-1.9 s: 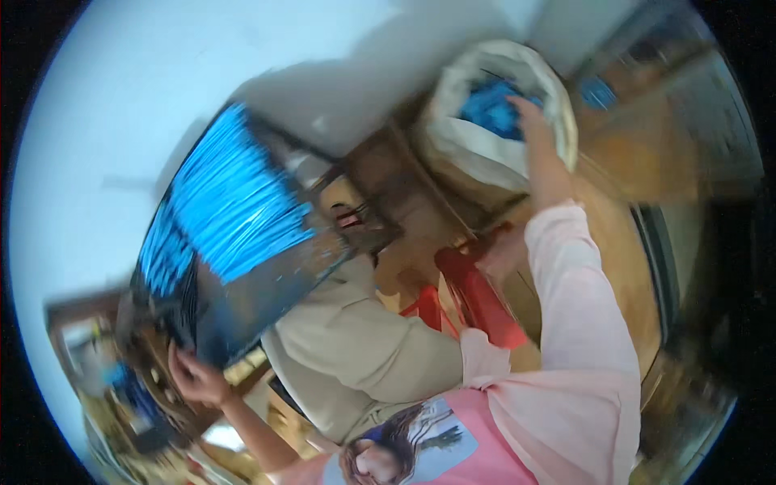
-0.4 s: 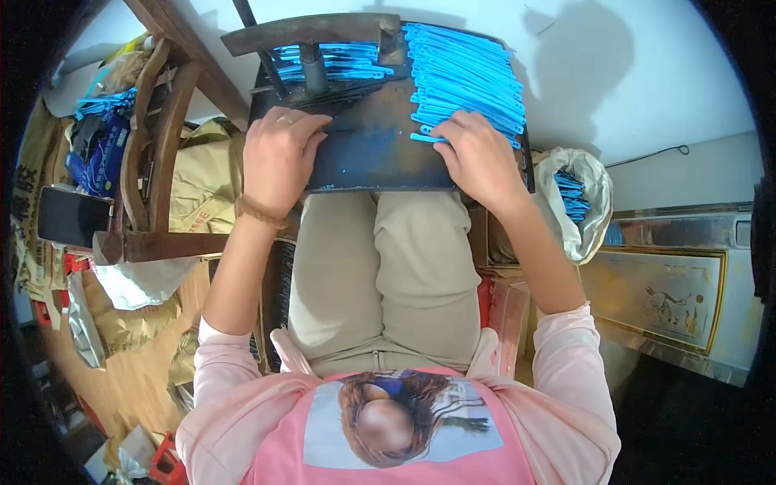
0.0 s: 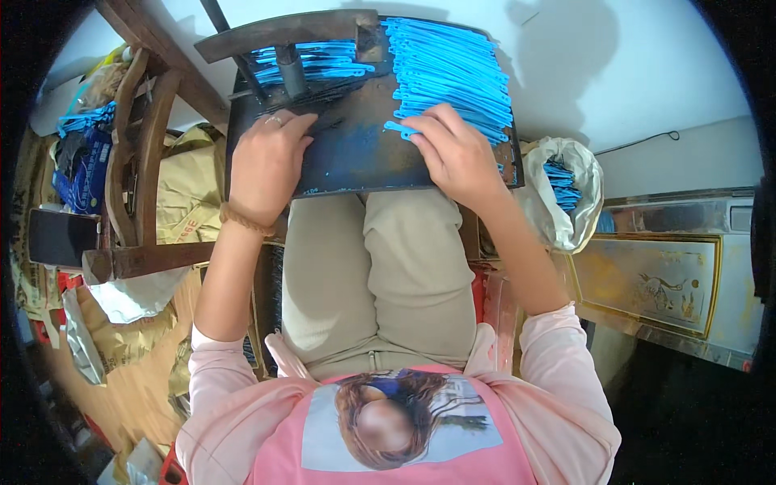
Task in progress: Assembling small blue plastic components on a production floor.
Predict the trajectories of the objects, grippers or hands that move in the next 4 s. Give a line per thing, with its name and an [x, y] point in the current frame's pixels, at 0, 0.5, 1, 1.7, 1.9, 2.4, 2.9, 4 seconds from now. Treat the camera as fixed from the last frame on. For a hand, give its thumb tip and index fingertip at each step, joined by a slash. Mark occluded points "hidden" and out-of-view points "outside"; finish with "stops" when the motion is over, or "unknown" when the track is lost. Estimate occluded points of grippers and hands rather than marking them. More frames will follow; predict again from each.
blue plastic strip: [430, 136] [451, 146] [450, 146] [453, 146] [454, 147] [432, 243] [445, 238] [453, 295]
thin black rod: [313, 127] [308, 108] [322, 102] [329, 105] [328, 104] [323, 109] [325, 100] [329, 102]
left hand: [304, 136]/[312, 118] [295, 116]/[304, 98] [324, 113]/[322, 106] [326, 115]/[325, 104] [326, 114]/[325, 103] [324, 117]/[322, 106] [325, 113]/[323, 101] [329, 112]/[328, 99]
right hand: [414, 141]/[410, 127] [415, 135]/[414, 117] [420, 126]/[421, 112] [415, 130]/[416, 112] [415, 128]/[416, 112] [404, 210]/[421, 191] [406, 229]/[428, 228] [423, 304]/[435, 291]

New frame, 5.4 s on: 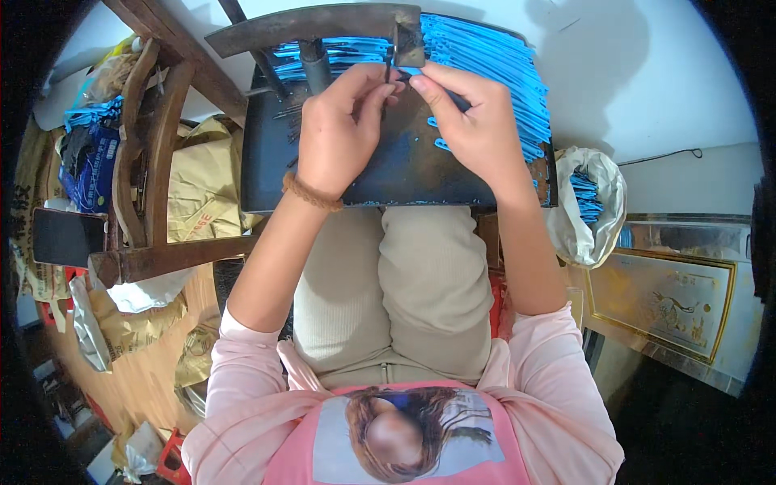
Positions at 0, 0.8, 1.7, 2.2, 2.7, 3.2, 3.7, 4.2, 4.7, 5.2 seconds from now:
blue plastic strip: [443, 81] [428, 107] [533, 173] [545, 173] [531, 144] [448, 106] [447, 100] [450, 94] [453, 96] [457, 94]
blue plastic strip: [485, 137] [485, 137] [485, 137] [483, 154] [505, 142] [433, 90] [437, 84] [437, 79] stops
thin black rod: [388, 73] [415, 106] [536, 171] [549, 174] [526, 141] [447, 112] [445, 105] [448, 99] [451, 101] [456, 99]
thin black rod: hidden hidden hidden [330, 117] [358, 103] [380, 84] [386, 78] stops
left hand: [386, 89]/[390, 79] [389, 106]/[383, 102] [328, 137]/[333, 116] [325, 135]/[335, 116] [360, 117]/[361, 102] [376, 91]/[380, 77] [380, 89]/[382, 73] [379, 88]/[380, 71] [379, 87]/[384, 74] [380, 89]/[386, 73]
right hand: [415, 83]/[416, 73] [401, 106]/[403, 90] [515, 178]/[523, 159] [525, 182]/[529, 172] [485, 151]/[492, 136] [415, 113]/[418, 81] [410, 102]/[415, 70] [414, 97]/[417, 67] stops

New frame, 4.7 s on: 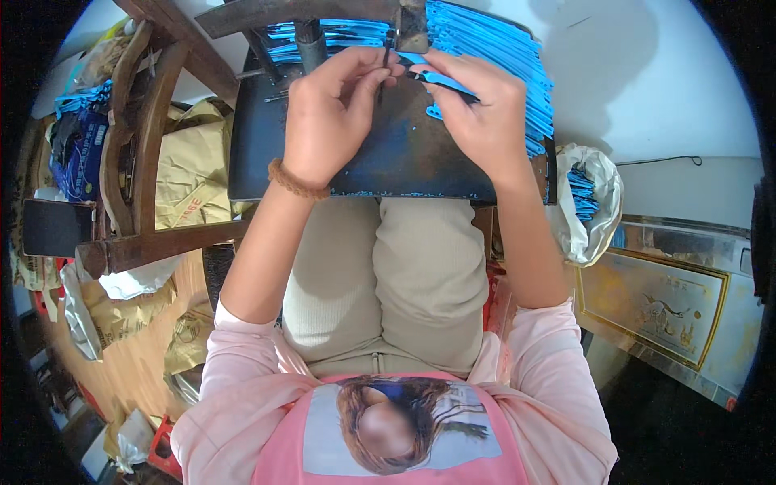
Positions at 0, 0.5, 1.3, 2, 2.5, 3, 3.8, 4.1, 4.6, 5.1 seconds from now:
blue plastic strip: [456, 86] [459, 83] [459, 83] [408, 152] [394, 189] [411, 190] stops
blue plastic strip: [443, 68] [443, 65] [449, 68] [426, 140] [401, 181] [419, 174] stops
blue plastic strip: hidden hidden hidden hidden hidden hidden [484, 132] [485, 132] [487, 111] [438, 83]
thin black rod: [453, 91] [456, 88] [456, 88] [405, 146] [391, 184] [411, 183] stops
thin black rod: [386, 63] [388, 61] [388, 61] [405, 138] [398, 181] [418, 176] stops
thin black rod: hidden hidden hidden hidden hidden hidden hidden hidden [357, 82] [384, 62]
left hand: [380, 72]/[386, 59] [380, 74]/[388, 58] [382, 75]/[389, 60] [340, 156]/[335, 141] [337, 167]/[328, 158] [318, 130]/[309, 124] [330, 115]/[339, 98] [323, 116]/[336, 105] [342, 90]/[344, 79] [374, 78]/[376, 65]
right hand: [417, 84]/[420, 55] [420, 83]/[423, 53] [421, 83]/[421, 60] [379, 160]/[383, 130] [377, 183]/[373, 165] [477, 125]/[478, 97] [470, 117]/[460, 100] [468, 114]/[465, 102] [451, 101]/[451, 72] [409, 82]/[412, 65]

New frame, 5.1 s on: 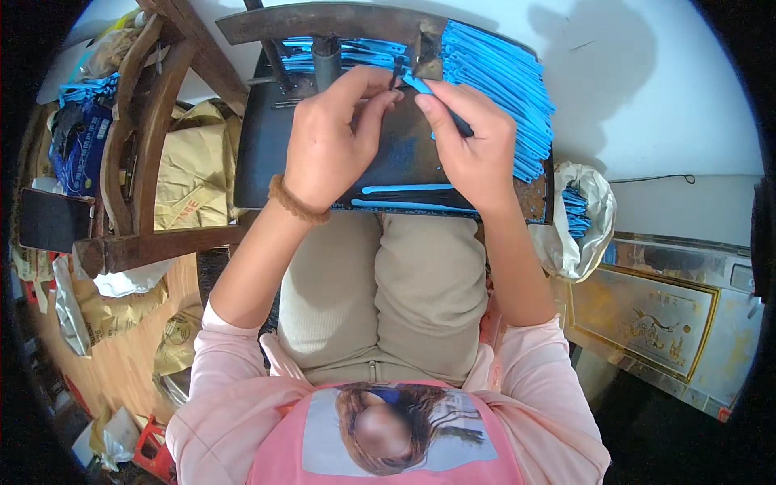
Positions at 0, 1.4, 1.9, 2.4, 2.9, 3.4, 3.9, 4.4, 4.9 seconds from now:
blue plastic strip: [446, 103] [429, 122] [431, 170] [433, 186] stops
blue plastic strip: hidden hidden hidden [486, 154] [486, 154] [488, 156] [521, 148] [539, 140] [491, 179]
thin black rod: [394, 79] [423, 122] [438, 167] [436, 183] stops
thin black rod: hidden hidden hidden hidden hidden [341, 123] [346, 166] [353, 163] [357, 132]
left hand: [384, 94]/[387, 82] [395, 118]/[389, 110] [337, 163]/[347, 146] [339, 136]/[353, 119] [329, 116]/[336, 102] [318, 110]/[326, 98] [315, 154]/[320, 136] [345, 172]/[351, 156] [333, 147]/[349, 133]
right hand: [418, 101]/[422, 84] [401, 123]/[403, 96] [394, 179]/[399, 161] [463, 165]/[461, 143] [514, 171]/[510, 153] [513, 171]/[510, 158] [552, 146]/[559, 125] [542, 136]/[549, 102] [456, 168]/[453, 142]

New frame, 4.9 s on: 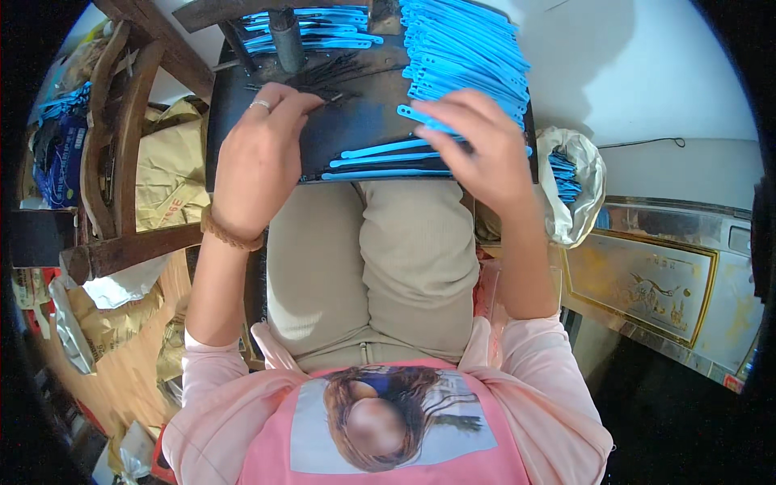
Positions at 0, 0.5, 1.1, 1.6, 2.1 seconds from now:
blue plastic strip: [467, 138] [460, 143] [384, 238] [354, 232] [366, 327]
thin black rod: [323, 103] [292, 91] [285, 82] [287, 76] [290, 76]
left hand: [300, 120]/[315, 105] [283, 105]/[284, 88] [277, 95]/[276, 81] [286, 89]/[287, 73] [289, 85]/[286, 68]
right hand: [428, 129]/[422, 102] [404, 144]/[409, 129] [306, 252]/[342, 231] [312, 237]/[319, 239] [339, 346]/[342, 342]

